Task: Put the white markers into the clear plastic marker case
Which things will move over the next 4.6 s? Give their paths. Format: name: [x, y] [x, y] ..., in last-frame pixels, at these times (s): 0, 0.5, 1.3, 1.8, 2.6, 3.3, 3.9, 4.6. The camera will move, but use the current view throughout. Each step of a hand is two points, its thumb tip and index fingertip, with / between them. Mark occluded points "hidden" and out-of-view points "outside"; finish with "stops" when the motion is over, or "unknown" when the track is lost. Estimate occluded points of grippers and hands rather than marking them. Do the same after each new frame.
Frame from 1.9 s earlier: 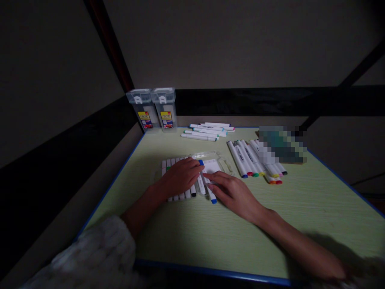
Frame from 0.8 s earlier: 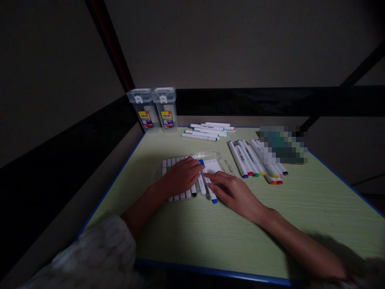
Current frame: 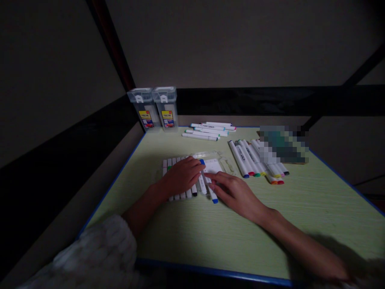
right hand: [212, 185]/[201, 176] [211, 186]/[201, 175] [211, 185]/[202, 175] [212, 185]/[201, 175] [212, 186]/[201, 175] [212, 186]/[202, 174] [212, 185]/[201, 175] [210, 195]/[202, 179]

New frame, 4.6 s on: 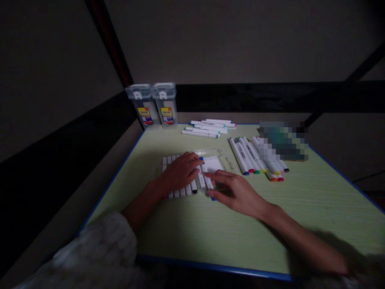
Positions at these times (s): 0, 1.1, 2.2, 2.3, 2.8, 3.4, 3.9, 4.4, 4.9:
white marker with blue caps: [207, 178] [205, 173] [204, 172] stops
left hand: [199, 170]/[204, 165] [199, 170]/[204, 164] [199, 170]/[204, 164] [199, 170]/[204, 164] [198, 169]/[204, 164] [202, 152]/[202, 155] [197, 138]/[197, 131] [204, 142]/[199, 129] [203, 143]/[199, 132]

